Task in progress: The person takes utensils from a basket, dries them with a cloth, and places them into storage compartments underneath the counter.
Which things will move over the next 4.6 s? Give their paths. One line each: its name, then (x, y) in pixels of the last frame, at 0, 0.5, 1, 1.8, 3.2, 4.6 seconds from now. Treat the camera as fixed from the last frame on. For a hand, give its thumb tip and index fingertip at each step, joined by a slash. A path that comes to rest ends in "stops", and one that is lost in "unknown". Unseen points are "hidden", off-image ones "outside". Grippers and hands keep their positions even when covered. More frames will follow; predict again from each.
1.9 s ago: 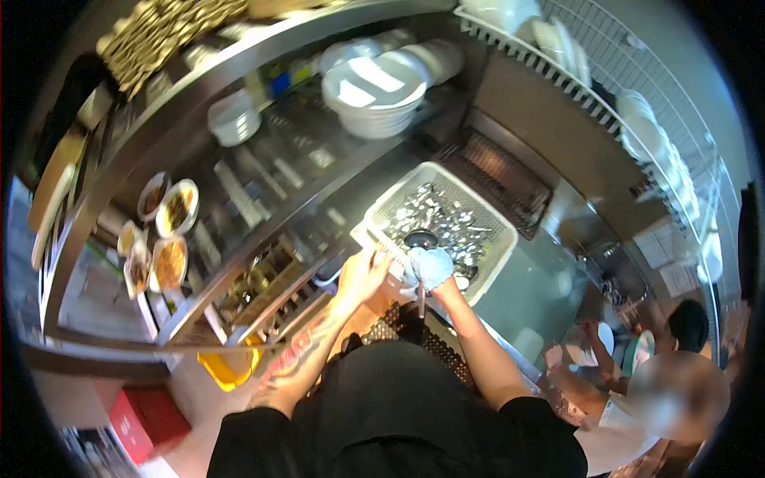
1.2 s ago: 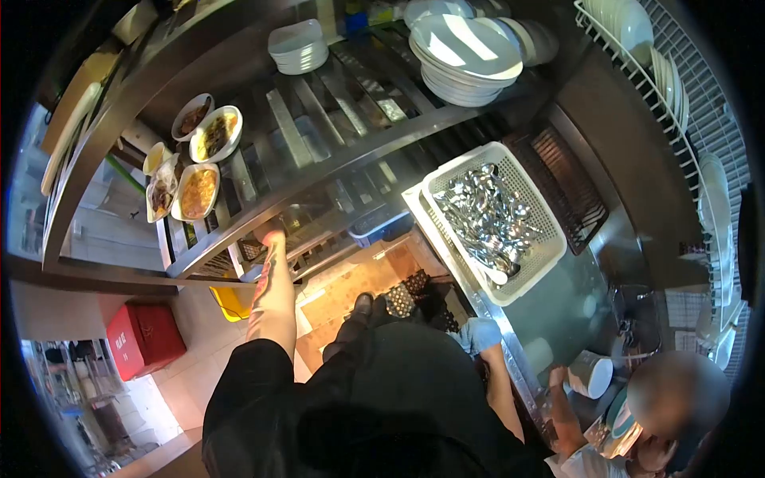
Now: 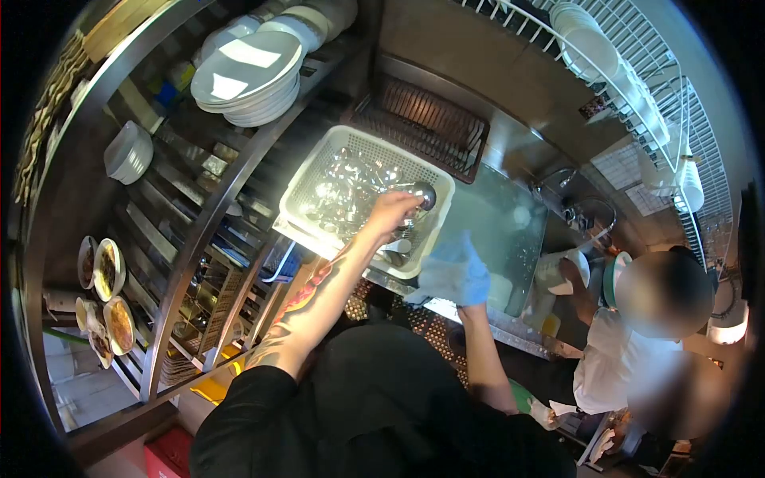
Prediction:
blue cloth: (453, 272) (382, 224) (365, 242) (346, 236) (321, 275) (385, 318)
dark metal ladle: (418, 198) (406, 209) (357, 226) hidden (295, 254) hidden
left hand: (421, 197)/(420, 201) (372, 238)/(365, 241) (329, 255)/(327, 262) (294, 252)/(286, 256) (279, 273)/(279, 271) (212, 268)/(210, 274)
right hand: (456, 258)/(462, 241) (400, 205)/(400, 195) (359, 224)/(360, 213) (335, 221)/(332, 220) (297, 272)/(307, 265) (376, 313)/(377, 307)

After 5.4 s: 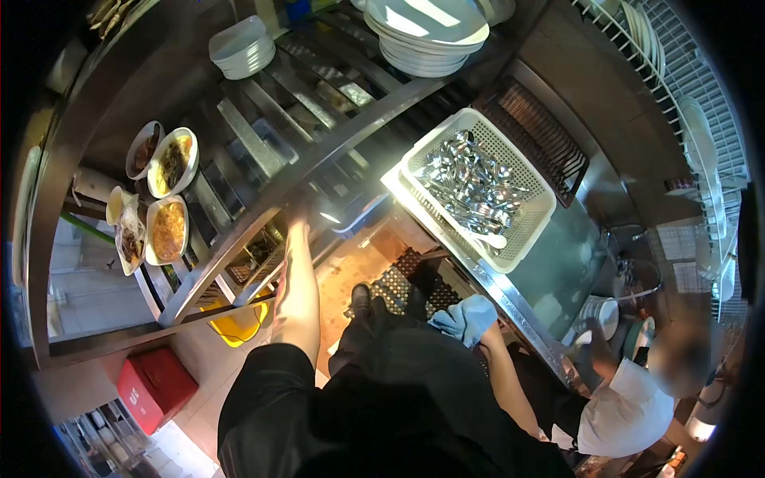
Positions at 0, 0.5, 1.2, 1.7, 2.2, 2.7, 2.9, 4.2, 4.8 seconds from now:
blue cloth: (465, 319) (464, 338) (540, 370) (548, 378) (528, 360) (525, 365) (540, 328) (515, 200) (444, 215)
left hand: (303, 195)/(299, 195) (296, 205)/(294, 204) (509, 271)/(507, 271) (525, 268)/(523, 265) (544, 274)/(537, 272) (499, 171)/(491, 163) (511, 144)/(508, 139) (497, 196)/(495, 208) (448, 228)/(446, 230)
right hand: (462, 307)/(464, 304) (460, 329)/(461, 333) (537, 364)/(538, 364) (541, 374)/(541, 371) (513, 358)/(516, 350) (518, 349)/(521, 343) (539, 322)/(539, 317) (506, 190)/(513, 183) (457, 206)/(450, 202)

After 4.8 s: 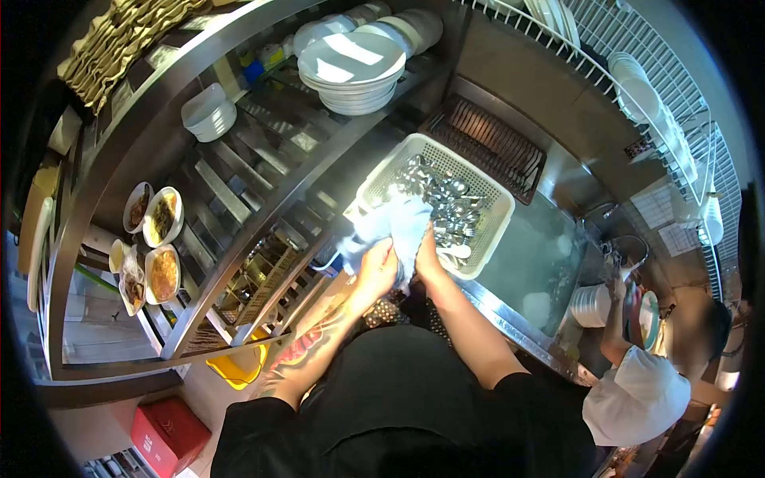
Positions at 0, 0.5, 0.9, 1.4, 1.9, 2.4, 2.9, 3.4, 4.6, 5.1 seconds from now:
blue cloth: (392, 233) (375, 242) (406, 249) (425, 261) (406, 267) (391, 271) (384, 289) (388, 262) (447, 311) (514, 324)
metal spoon: hidden (385, 217) (416, 211) (409, 217) (403, 222) (378, 224) (347, 225) hidden hidden hidden
left hand: (395, 243)/(396, 246) (384, 245)/(389, 248) (397, 233)/(403, 220) (383, 228)/(401, 249) (392, 244)/(394, 247) (372, 233)/(380, 233) (345, 225)/(365, 232) (384, 275)/(387, 282) (230, 269)/(226, 267) (428, 212)/(429, 210)
right hand: (405, 224)/(398, 221) (382, 231)/(380, 229) (419, 220)/(408, 218) (450, 226)/(431, 228) (408, 244)/(400, 242) (385, 259)/(380, 242) (378, 281)/(373, 267) (393, 260)/(388, 245) (456, 299)/(453, 295) (538, 298)/(520, 285)

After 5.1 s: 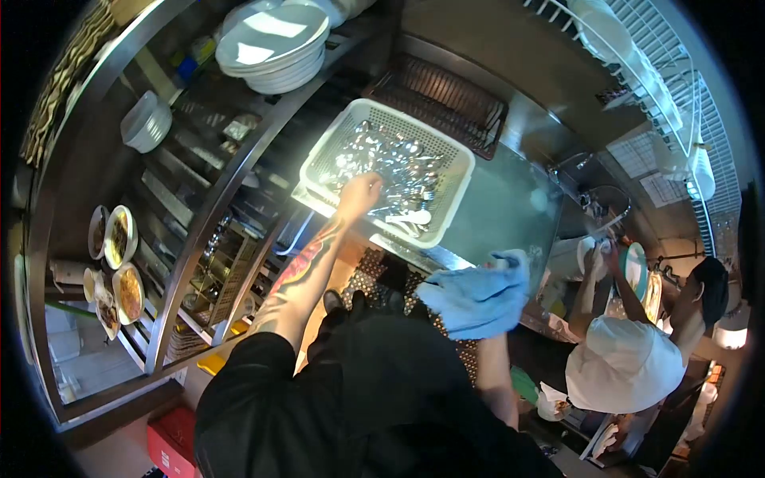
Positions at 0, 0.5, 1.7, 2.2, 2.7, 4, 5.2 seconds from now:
blue cloth: (478, 296) (491, 310) (389, 230) (350, 257) (340, 272) (389, 300) (378, 252)
metal spoon: hidden hidden hidden (317, 283) (324, 241) (245, 281) hidden
left hand: (377, 181)/(377, 178) (379, 155)/(375, 153) (348, 267)/(347, 268) (320, 283)/(325, 296) (317, 269)/(329, 279) (236, 272)/(242, 268) (343, 258)/(347, 246)
right hand: (503, 265)/(482, 252) (528, 279)/(506, 268) (360, 227)/(360, 213) (318, 245)/(322, 243) (316, 270)/(311, 259) (373, 302)/(369, 291) (380, 250)/(375, 244)

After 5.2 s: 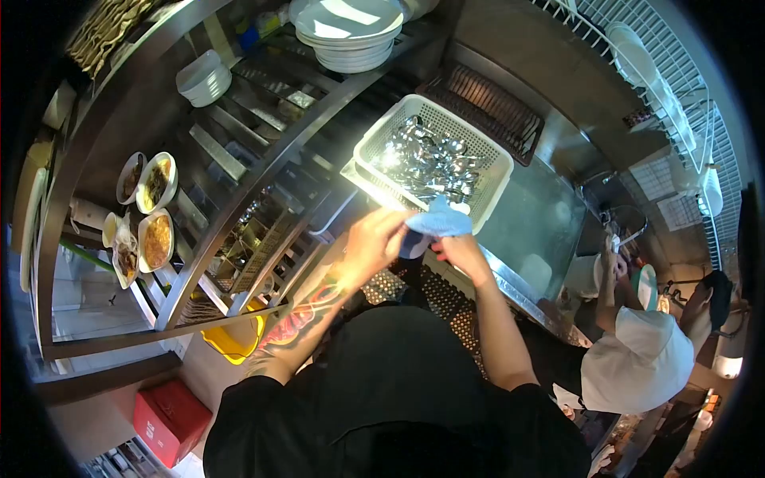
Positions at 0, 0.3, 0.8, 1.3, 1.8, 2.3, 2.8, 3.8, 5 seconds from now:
blue cloth: (435, 223) (430, 182) (458, 224) (532, 268) (539, 293) (536, 256) (502, 225) (440, 215) (410, 278)
metal spoon: hidden hidden hidden hidden hidden (408, 88) (502, 206) (409, 219) (290, 229)
left hand: (405, 222)/(410, 211) (402, 173)/(414, 162) (439, 283)/(452, 267) (421, 200)/(421, 198) (430, 164)/(417, 156) (419, 99)/(417, 104) (493, 227)/(499, 224) (404, 230)/(407, 232) (286, 222)/(300, 219)
right hand: (435, 224)/(428, 220) (438, 183)/(427, 180) (444, 221)/(445, 201) (542, 248)/(530, 235) (562, 271)/(547, 260) (525, 259)/(512, 247) (484, 217)/(489, 213) (414, 208)/(421, 202) (392, 284)/(402, 276)

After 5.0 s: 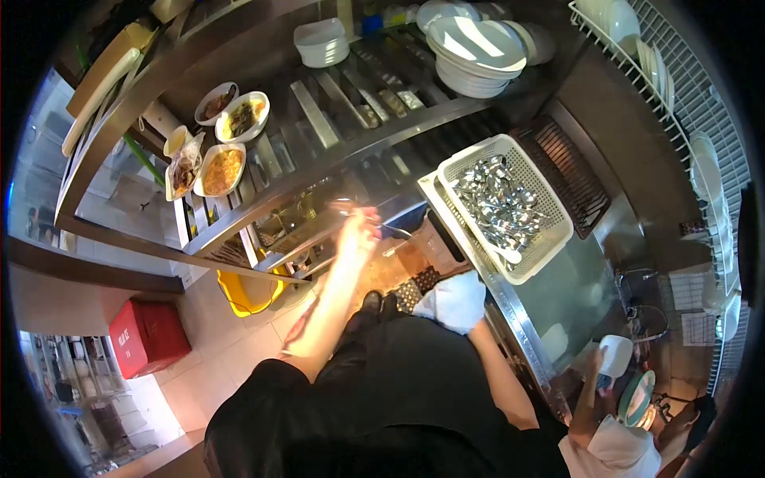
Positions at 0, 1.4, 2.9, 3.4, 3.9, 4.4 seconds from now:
blue cloth: (453, 301) (543, 363) (465, 262) (470, 250) (444, 260) (423, 278)
metal spoon: hidden hidden (439, 264) (433, 255) (458, 215) (389, 215)
left hand: (358, 206)/(371, 208) (513, 217)/(513, 215) (435, 273)/(434, 284) (422, 264)/(420, 275) (416, 239)/(413, 245) (389, 213)/(398, 212)
right hand: (435, 301)/(446, 296) (567, 362)/(562, 356) (450, 242)/(453, 245) (450, 229)/(457, 228) (445, 232)/(450, 233) (396, 277)/(410, 268)

